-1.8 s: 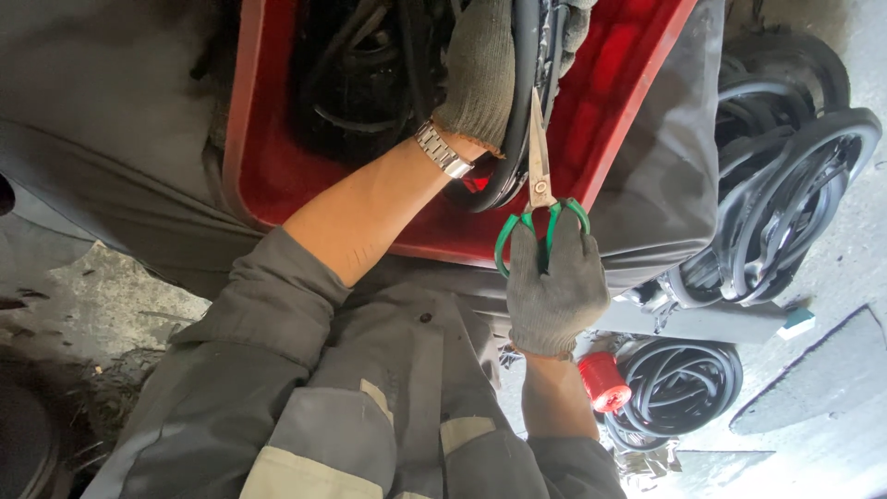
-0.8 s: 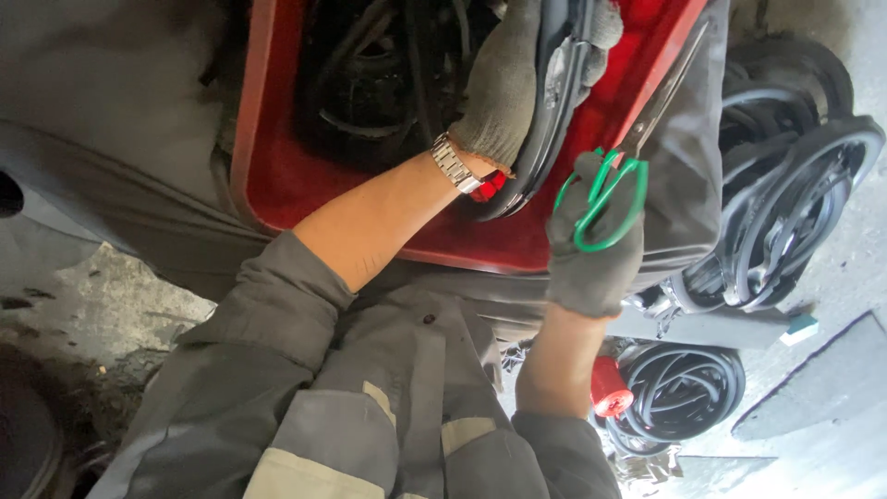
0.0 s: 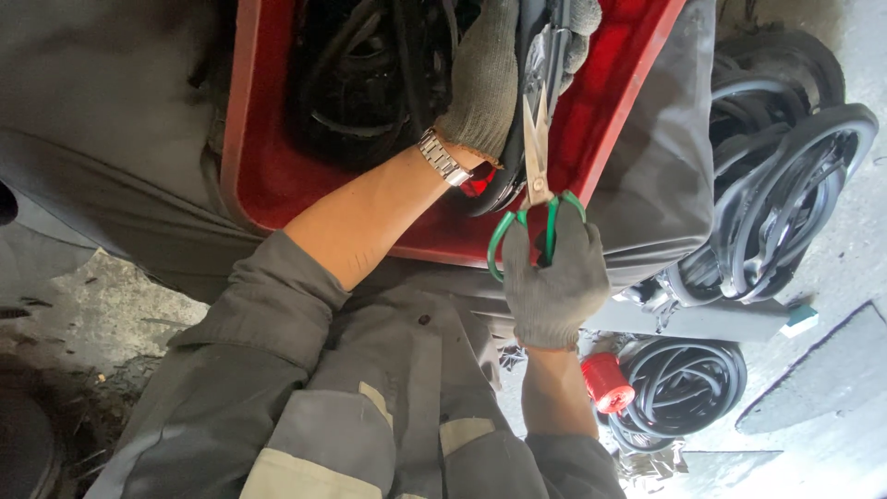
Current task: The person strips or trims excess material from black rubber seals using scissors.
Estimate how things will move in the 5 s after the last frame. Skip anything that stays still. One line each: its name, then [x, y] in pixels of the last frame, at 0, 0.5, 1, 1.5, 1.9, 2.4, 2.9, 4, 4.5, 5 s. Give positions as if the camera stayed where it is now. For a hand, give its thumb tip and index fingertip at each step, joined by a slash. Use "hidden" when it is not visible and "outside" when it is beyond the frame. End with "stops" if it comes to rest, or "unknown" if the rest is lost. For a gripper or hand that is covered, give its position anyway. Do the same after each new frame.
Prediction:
green-handled scissors: [538, 186] [539, 156] [546, 153] [615, 147] [564, 184] [550, 219] [531, 197] [532, 178] [538, 170] [532, 183]
black rubber seal loop: [535, 80] [532, 76] [536, 77] [532, 78] [505, 72] [562, 65] [543, 67] [539, 68] [541, 64] [532, 65]
left hand: outside/[560, 9] outside/[554, 16] [509, 6]/[562, 23] outside/[569, 14] outside outside/[581, 14] outside/[571, 12] outside/[568, 15] outside/[574, 18] outside/[564, 13]
right hand: [520, 220]/[548, 203] [511, 197]/[554, 176] [529, 190]/[558, 174] [622, 198]/[599, 181] [567, 224]/[539, 207] [533, 258]/[542, 239] [507, 227]/[535, 217] [509, 208]/[540, 202] [511, 201]/[541, 195] [514, 220]/[548, 194]

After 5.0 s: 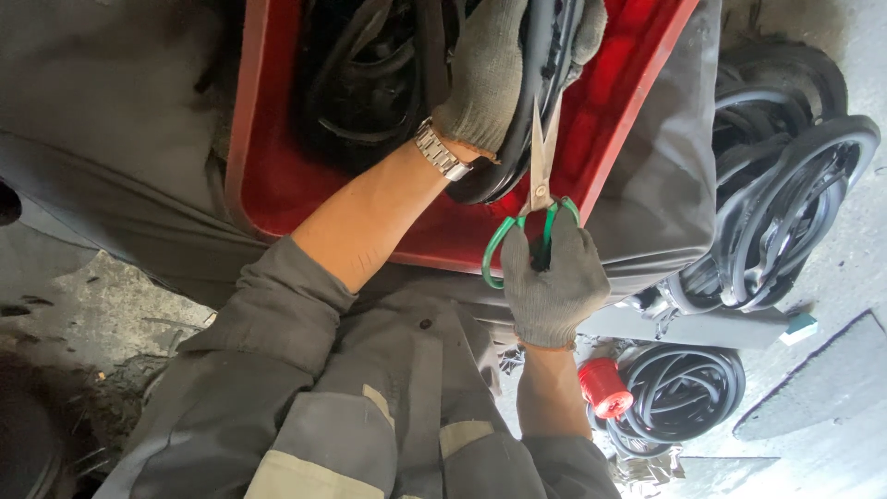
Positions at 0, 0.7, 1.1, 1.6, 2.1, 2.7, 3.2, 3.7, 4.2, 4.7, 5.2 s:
green-handled scissors: [539, 191] [540, 177] [545, 168] [551, 175] [558, 174] [563, 160] [572, 148] [571, 160] [575, 130] [582, 130] [546, 177]
black rubber seal loop: [542, 75] [551, 73] [551, 73] [555, 74] [559, 74] [557, 74] [560, 75] [570, 73] [567, 73] [570, 73] [527, 79]
left hand: outside/[574, 24] outside/[579, 26] outside/[586, 31] outside/[585, 39] outside/[597, 31] [541, 1]/[585, 47] outside/[584, 52] outside/[615, 42] [558, 5]/[618, 33] [552, 20]/[587, 52] outside/[571, 10]
right hand: [520, 228]/[555, 202] [514, 210]/[550, 198] [521, 201]/[561, 181] [532, 214]/[568, 189] [532, 211]/[572, 189] [534, 198]/[572, 187] [544, 188]/[585, 168] [539, 201]/[585, 176] [540, 170]/[585, 153] [556, 171]/[587, 156] [537, 214]/[563, 186]

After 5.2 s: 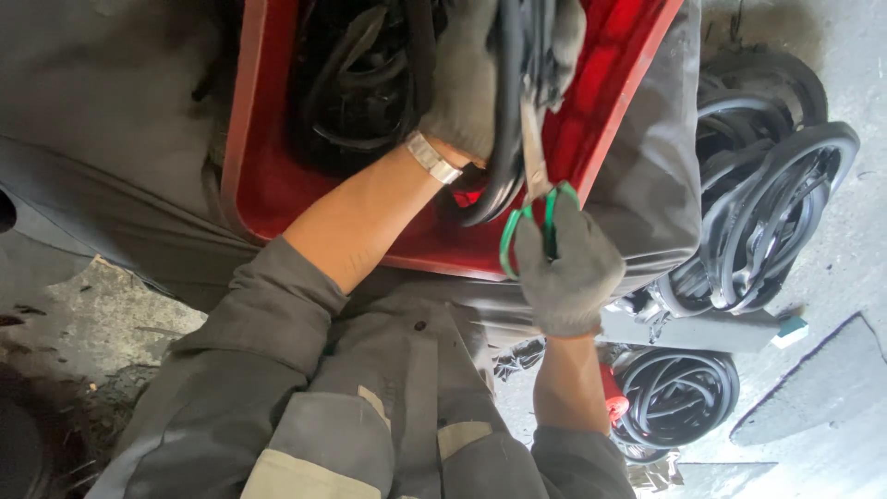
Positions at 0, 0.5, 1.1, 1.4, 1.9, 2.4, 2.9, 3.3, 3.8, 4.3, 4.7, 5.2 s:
green-handled scissors: [536, 177] [551, 231] [536, 204] [536, 197] [535, 196] [528, 183] [535, 180] [540, 190] [539, 193] [540, 190] [542, 182] [544, 173]
black rubber seal loop: [514, 83] [592, 80] [559, 78] [556, 78] [546, 76] stops
left hand: outside/[553, 16] outside/[643, 37] outside/[590, 45] outside/[585, 40] outside/[577, 34] outside/[571, 27] outside/[575, 26] outside/[575, 32] outside/[577, 32] outside/[576, 39] outside/[577, 40] outside/[584, 34]
right hand: [528, 213]/[553, 186] [523, 261]/[558, 231] [512, 235]/[543, 218] [511, 229]/[541, 218] [515, 227]/[547, 204] [502, 214]/[538, 195] [515, 214]/[549, 191] [521, 221]/[558, 198] [520, 224]/[555, 202] [519, 219]/[558, 199] [517, 213]/[561, 192] [519, 205]/[563, 183]

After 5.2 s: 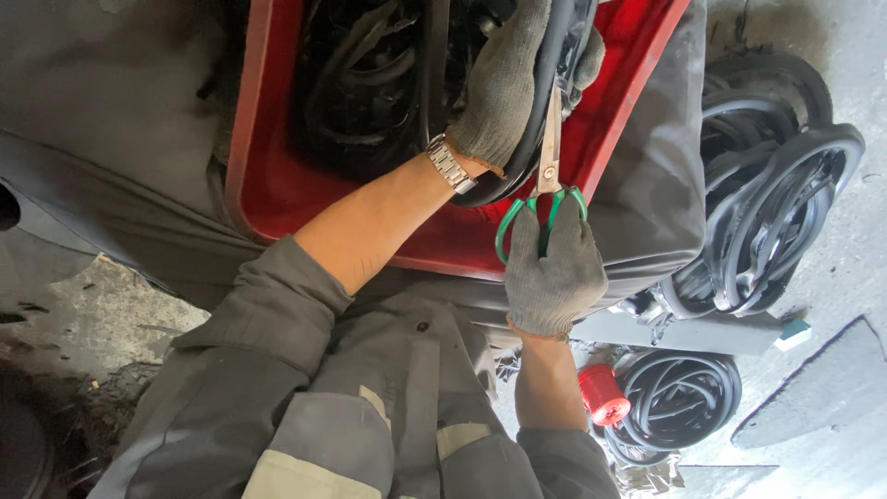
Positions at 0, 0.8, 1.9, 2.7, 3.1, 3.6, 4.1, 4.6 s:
green-handled scissors: [549, 175] [555, 158] [591, 108] [631, 149] [538, 207] [518, 187] [536, 180] [509, 196]
black rubber seal loop: [553, 75] [551, 74] [565, 79] [525, 81] [510, 85] [527, 77] [524, 87] [517, 83]
left hand: outside/[591, 36] outside/[584, 39] [552, 21]/[609, 21] outside/[571, 39] outside/[553, 5] outside/[564, 39] outside/[560, 25] outside/[542, 12]
right hand: [524, 206]/[568, 185] [527, 193]/[574, 172] [571, 154]/[597, 143] [584, 185]/[578, 174] [527, 250]/[537, 231] [491, 218]/[536, 200] [522, 215]/[537, 198] [483, 225]/[528, 201]

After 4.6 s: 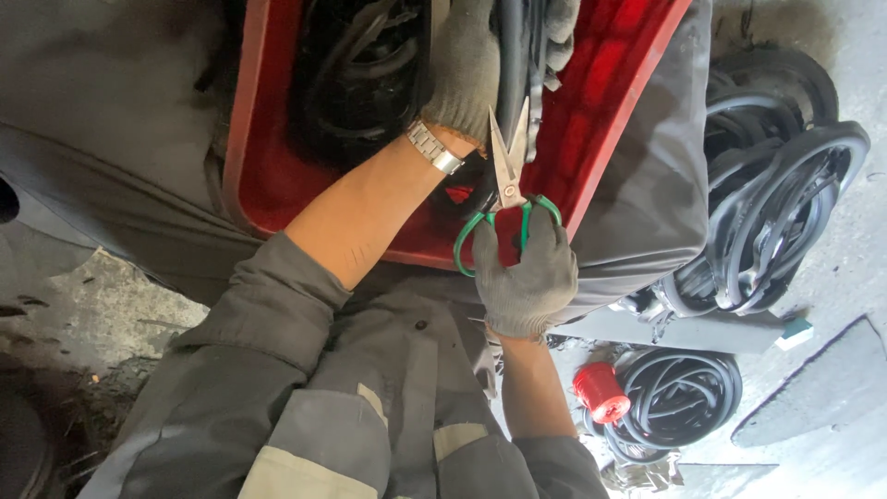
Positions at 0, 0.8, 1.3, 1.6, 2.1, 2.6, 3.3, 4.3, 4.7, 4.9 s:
green-handled scissors: [509, 193] [571, 186] [563, 236] [534, 235] [523, 185] [529, 180] [527, 194] [540, 160] [547, 145] [551, 136]
black rubber seal loop: [518, 78] [526, 82] [544, 94] [550, 85] [536, 78] [532, 79] [530, 79] [532, 76] stops
left hand: outside/[544, 5] outside/[554, 31] outside outside/[577, 14] outside/[553, 7] outside/[556, 3] outside/[558, 15] outside/[568, 37] stops
right hand: [483, 222]/[528, 198] [555, 225]/[559, 193] [546, 272]/[556, 233] [515, 263]/[555, 234] [494, 214]/[540, 194] [506, 211]/[544, 194] [508, 230]/[544, 206] [519, 199]/[555, 180] [527, 183]/[557, 174] [530, 177]/[562, 165]

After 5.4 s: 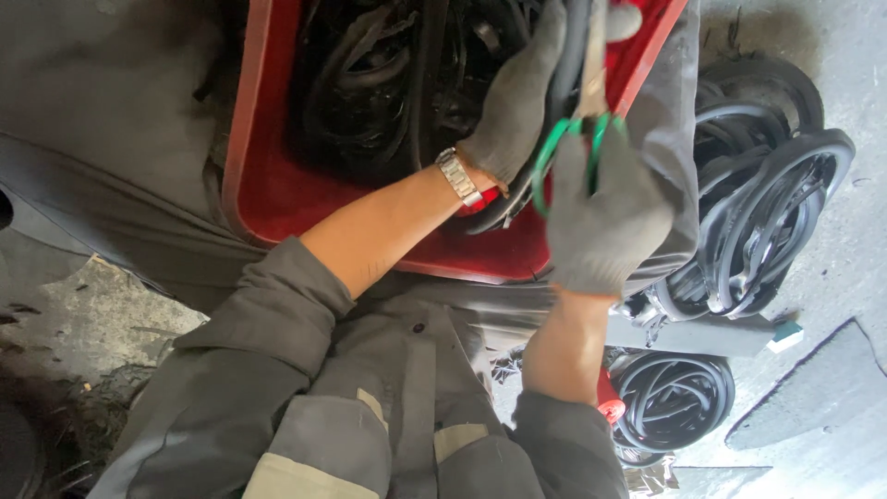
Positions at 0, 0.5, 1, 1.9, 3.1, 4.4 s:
green-handled scissors: [592, 91] [623, 115] [591, 198] [529, 186] [536, 203] [543, 173]
black rubber seal loop: [563, 86] [531, 88] [575, 76] [543, 68] [546, 75] [552, 71]
left hand: [548, 12]/[598, 63] outside/[575, 35] outside/[622, 70] outside/[571, 9] outside/[588, 40] outside/[609, 33]
right hand: [574, 133]/[591, 126] [639, 155]/[610, 145] [601, 232]/[565, 212] [508, 215]/[545, 192] [521, 229]/[553, 204] [516, 205]/[556, 189]

